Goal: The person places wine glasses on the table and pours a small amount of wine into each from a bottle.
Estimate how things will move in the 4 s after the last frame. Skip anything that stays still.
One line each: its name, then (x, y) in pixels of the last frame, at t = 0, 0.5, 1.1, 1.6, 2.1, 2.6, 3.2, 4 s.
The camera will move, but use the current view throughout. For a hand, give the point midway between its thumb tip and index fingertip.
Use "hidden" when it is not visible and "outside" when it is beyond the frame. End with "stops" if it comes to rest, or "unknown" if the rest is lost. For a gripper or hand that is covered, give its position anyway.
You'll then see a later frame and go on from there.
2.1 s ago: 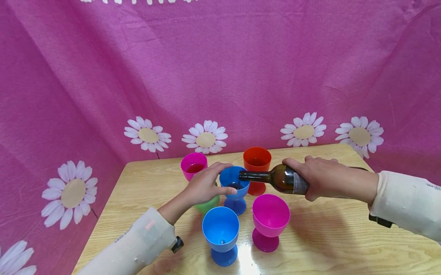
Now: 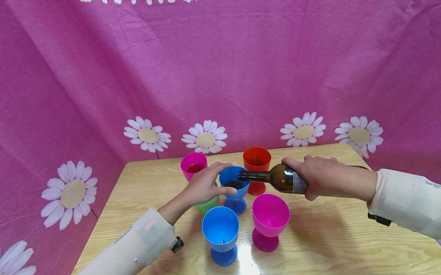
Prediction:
dark green glass wine bottle: (296, 180) (296, 180) (296, 179) (296, 180) (297, 182) (296, 188) (294, 194) (287, 187)
right hand: (293, 183) (294, 182) (294, 182) (294, 183) (292, 185) (290, 187) (285, 192) (280, 183)

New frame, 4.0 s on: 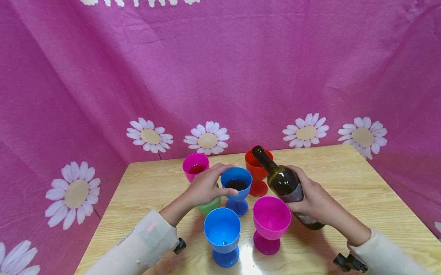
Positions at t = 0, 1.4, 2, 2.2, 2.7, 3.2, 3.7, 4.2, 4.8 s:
left hand: (237, 177) (238, 176) (238, 176) (238, 176) (232, 178) (230, 200) (233, 214) (234, 220) (232, 218)

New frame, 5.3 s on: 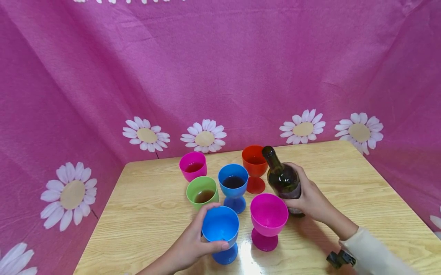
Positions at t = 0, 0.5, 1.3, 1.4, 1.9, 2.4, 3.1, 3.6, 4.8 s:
dark green glass wine bottle: (286, 182) (287, 179) (292, 185) (293, 186) (293, 192) (293, 195) (294, 198) (294, 200) (293, 202)
right hand: (281, 181) (283, 178) (287, 183) (287, 184) (285, 189) (285, 193) (285, 197) (284, 200) (284, 201)

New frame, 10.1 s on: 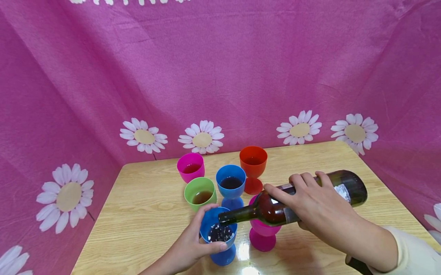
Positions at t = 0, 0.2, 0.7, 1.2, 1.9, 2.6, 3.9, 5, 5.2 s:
dark green glass wine bottle: (291, 204) (291, 204) (290, 204) (290, 204) (289, 201) (293, 188) (299, 176) (302, 179) (303, 179)
right hand: (281, 202) (282, 202) (281, 203) (280, 203) (283, 196) (288, 185) (295, 172) (298, 173) (299, 173)

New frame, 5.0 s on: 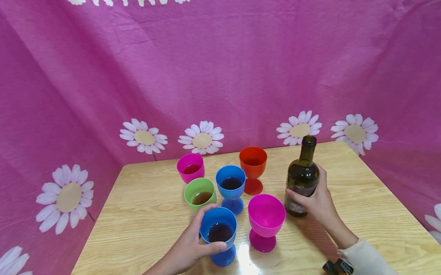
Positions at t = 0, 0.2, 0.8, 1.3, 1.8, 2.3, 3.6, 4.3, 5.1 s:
dark green glass wine bottle: (302, 180) (303, 179) (303, 179) (302, 179) (302, 179) (302, 179) (306, 182) (318, 199) (328, 207)
left hand: (226, 216) (226, 216) (232, 217) (253, 207) (268, 205) (270, 207) stops
right hand: (298, 173) (299, 174) (299, 174) (298, 174) (298, 175) (298, 174) (301, 179) (310, 194) (322, 203)

